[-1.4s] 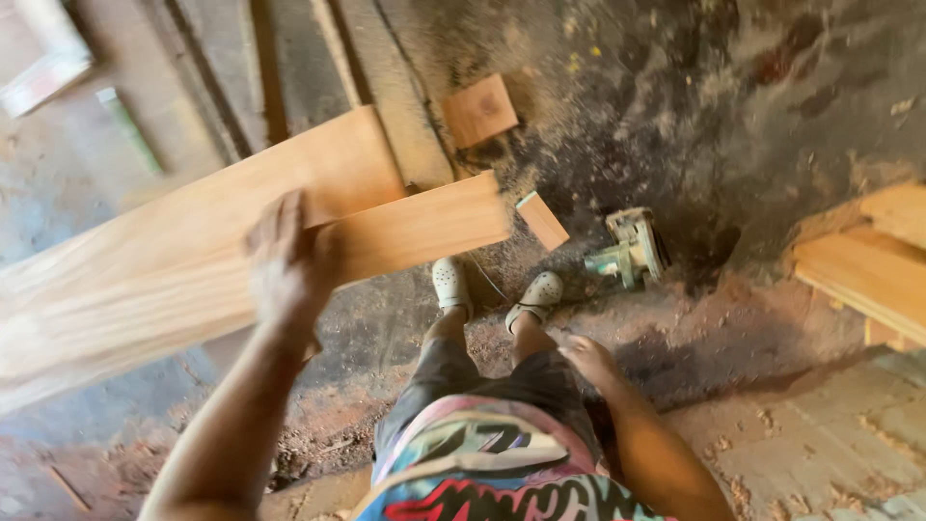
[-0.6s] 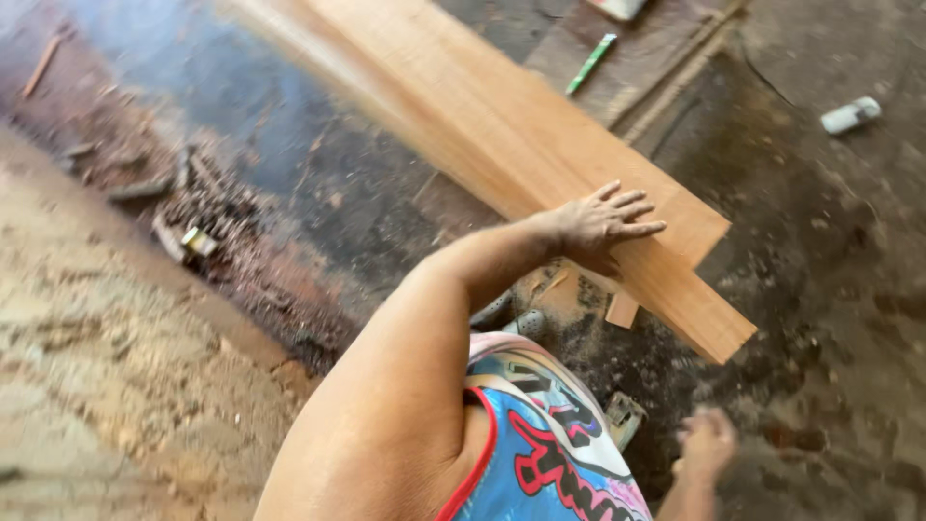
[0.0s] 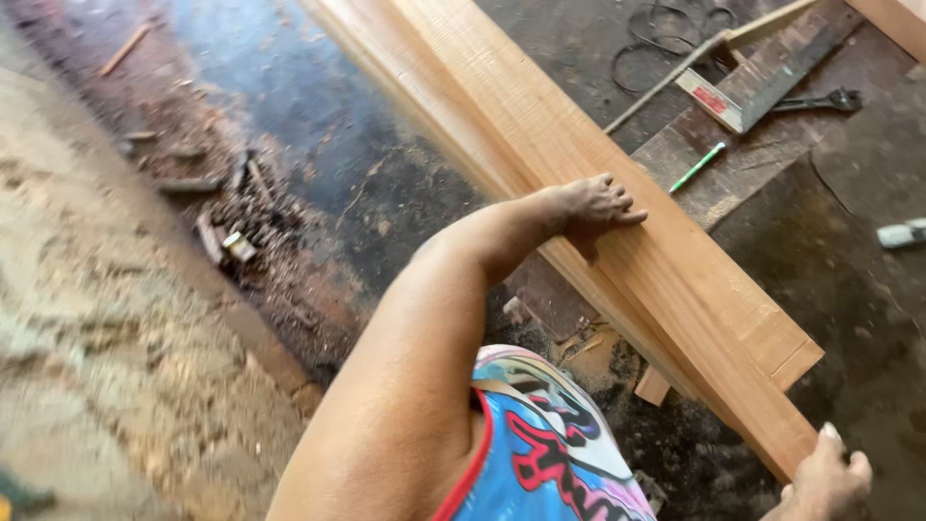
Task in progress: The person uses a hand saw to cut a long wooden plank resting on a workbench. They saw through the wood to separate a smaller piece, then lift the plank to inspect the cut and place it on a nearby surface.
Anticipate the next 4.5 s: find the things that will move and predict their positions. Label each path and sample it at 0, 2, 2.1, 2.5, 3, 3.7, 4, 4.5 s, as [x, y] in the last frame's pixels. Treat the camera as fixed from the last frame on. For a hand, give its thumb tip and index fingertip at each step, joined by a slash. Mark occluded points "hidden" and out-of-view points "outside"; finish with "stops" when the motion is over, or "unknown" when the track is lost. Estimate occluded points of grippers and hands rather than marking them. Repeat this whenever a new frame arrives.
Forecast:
long narrow wooden plank: [557, 181] outside outside outside [447, 81] [464, 99] [482, 116] [489, 127]
hand saw with orange handle: hidden hidden hidden outside [697, 306] [626, 303] [625, 313] [607, 333]
left hand: [580, 267]/[638, 212] [433, 40]/[450, 9] [432, 45]/[449, 13] [443, 105]/[479, 45] [579, 243]/[625, 181] [649, 235]/[650, 204] [659, 234]/[636, 227] [659, 234]/[632, 229]

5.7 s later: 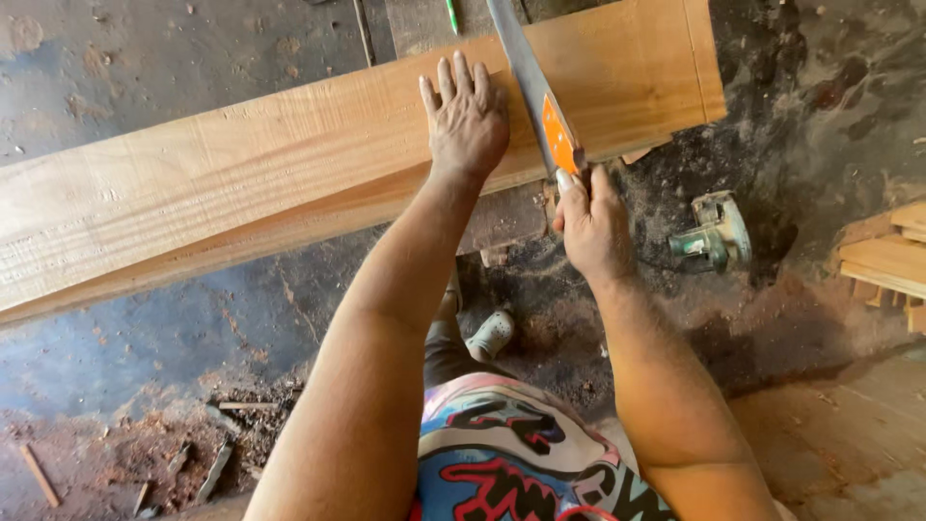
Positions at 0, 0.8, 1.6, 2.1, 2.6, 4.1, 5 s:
long narrow wooden plank: [268, 184] [289, 180] [294, 181] [302, 179] hidden [260, 194] [288, 183]
hand saw with orange handle: [538, 94] [551, 133] [581, 224] [576, 209] [569, 153] [531, 73] [577, 243]
right hand: [567, 173]/[562, 174] [581, 214]/[574, 214] [623, 340]/[618, 320] [612, 302]/[605, 293] [591, 238]/[587, 239] [565, 203]/[580, 169] [606, 376]/[624, 345]

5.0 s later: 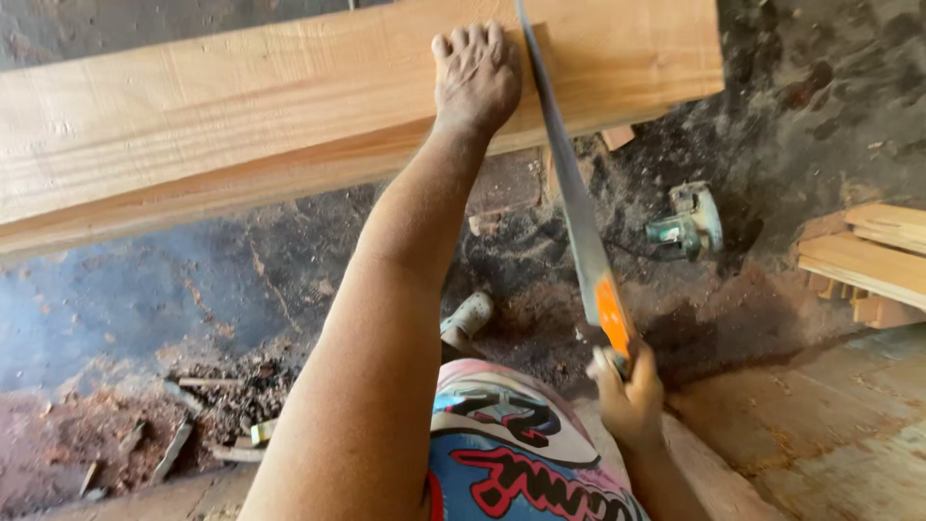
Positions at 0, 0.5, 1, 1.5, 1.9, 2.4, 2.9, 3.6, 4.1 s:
long narrow wooden plank: [275, 124] [288, 131] [287, 110] [280, 115] [272, 120] [280, 129] [288, 125] [278, 125] [278, 135]
hand saw with orange handle: [577, 210] [574, 175] [570, 87] [563, 59] [576, 147] [586, 222] [586, 217] [587, 184] [591, 227]
right hand: [598, 343]/[618, 314] [588, 290]/[598, 276] [577, 194]/[586, 184] [573, 161]/[583, 156] [590, 263]/[599, 247] [603, 325]/[617, 307] [602, 337]/[613, 325] [602, 296]/[614, 278] [608, 343]/[624, 321]

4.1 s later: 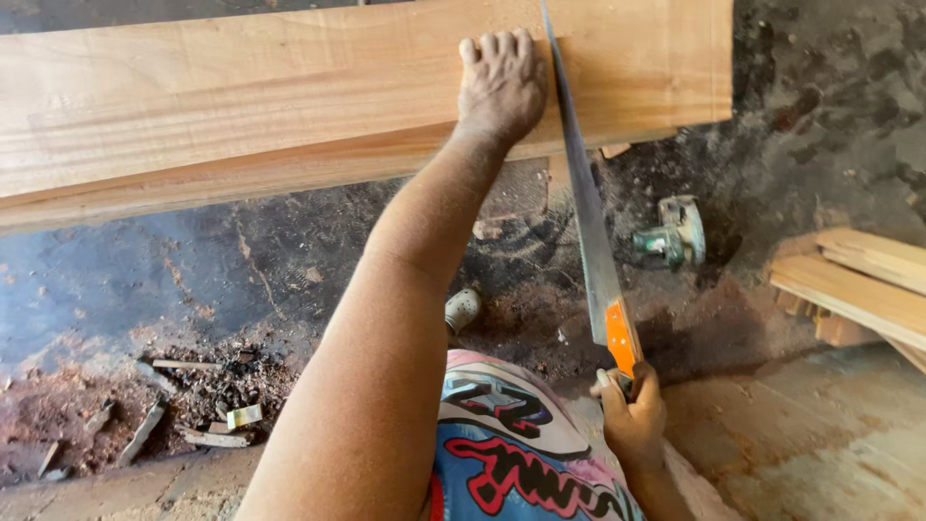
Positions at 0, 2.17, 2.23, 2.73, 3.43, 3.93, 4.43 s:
long narrow wooden plank: [282, 119] [300, 104] [296, 111] [296, 109] [294, 109] [290, 118] [300, 112]
hand saw with orange handle: [592, 232] [588, 193] [591, 223] [585, 198] [595, 230] [586, 229] [584, 199]
right hand: [602, 344]/[617, 324] [590, 311]/[604, 287] [595, 344]/[609, 327] [588, 316]/[601, 298] [597, 349]/[609, 333] [587, 340]/[601, 321] [587, 325]/[600, 304]

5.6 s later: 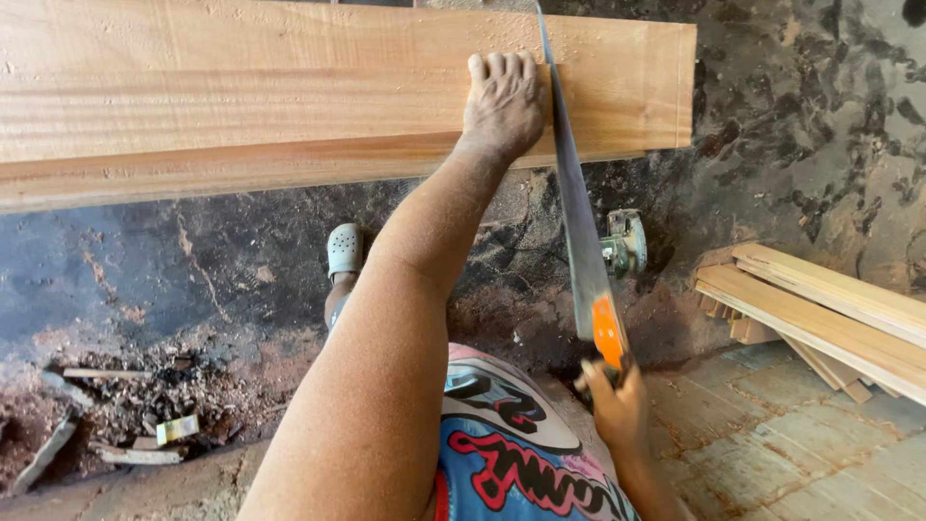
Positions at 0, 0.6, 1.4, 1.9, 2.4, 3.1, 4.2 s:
long narrow wooden plank: [282, 109] [284, 109] [296, 107] [304, 105] [304, 104] [273, 86] [234, 46]
hand saw with orange handle: [579, 224] [579, 220] [582, 134] [580, 179] [573, 237] [589, 115] [621, 33]
right hand: [588, 343]/[597, 323] [587, 345]/[596, 332] [574, 228]/[580, 224] [573, 276]/[584, 260] [571, 343]/[580, 335] [576, 236]/[587, 234] [606, 160]/[620, 153]

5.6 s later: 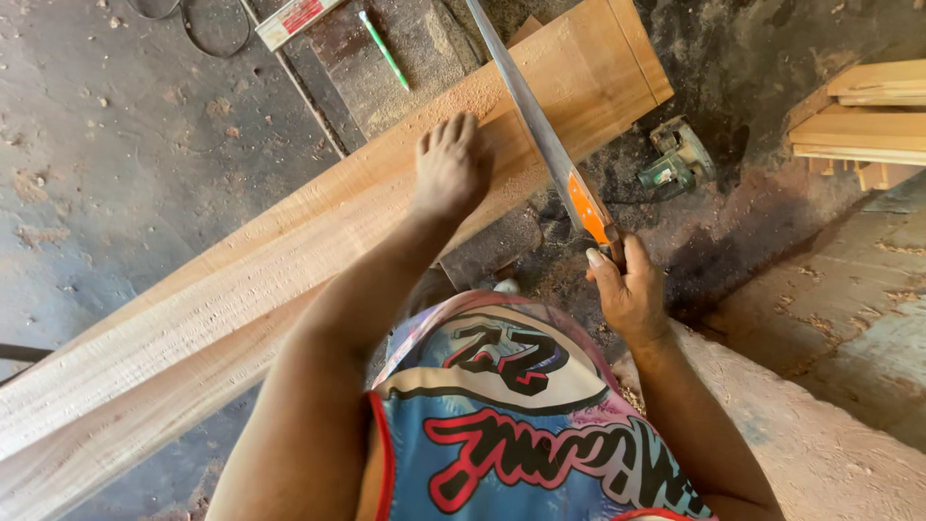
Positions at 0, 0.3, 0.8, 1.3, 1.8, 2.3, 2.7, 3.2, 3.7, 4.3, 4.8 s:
long narrow wooden plank: [268, 287] [297, 280] [329, 260] [326, 254] [322, 255] [330, 267] [318, 266] [322, 261] [323, 269] [321, 261] [331, 254]
hand saw with orange handle: [547, 145] [562, 170] [577, 203] [594, 240] [584, 226] [569, 179] [572, 195] [594, 243] stops
left hand: [487, 147]/[465, 111] [513, 120]/[490, 132] [512, 114]/[490, 133] [511, 113]/[488, 129] [510, 111]/[488, 129] [508, 134]/[473, 107] [507, 139]/[476, 121] [504, 140]/[473, 120] [502, 140]/[471, 118] [500, 136]/[469, 117] [506, 138]/[477, 121]
right hand: [592, 253]/[600, 235] [599, 264]/[606, 252] [603, 282]/[606, 268] [643, 344]/[641, 332] [624, 323]/[625, 314] [597, 260]/[601, 252] [604, 274]/[607, 269] [634, 330]/[630, 308] [638, 342]/[636, 318] [636, 342]/[637, 322] [638, 349]/[638, 328]

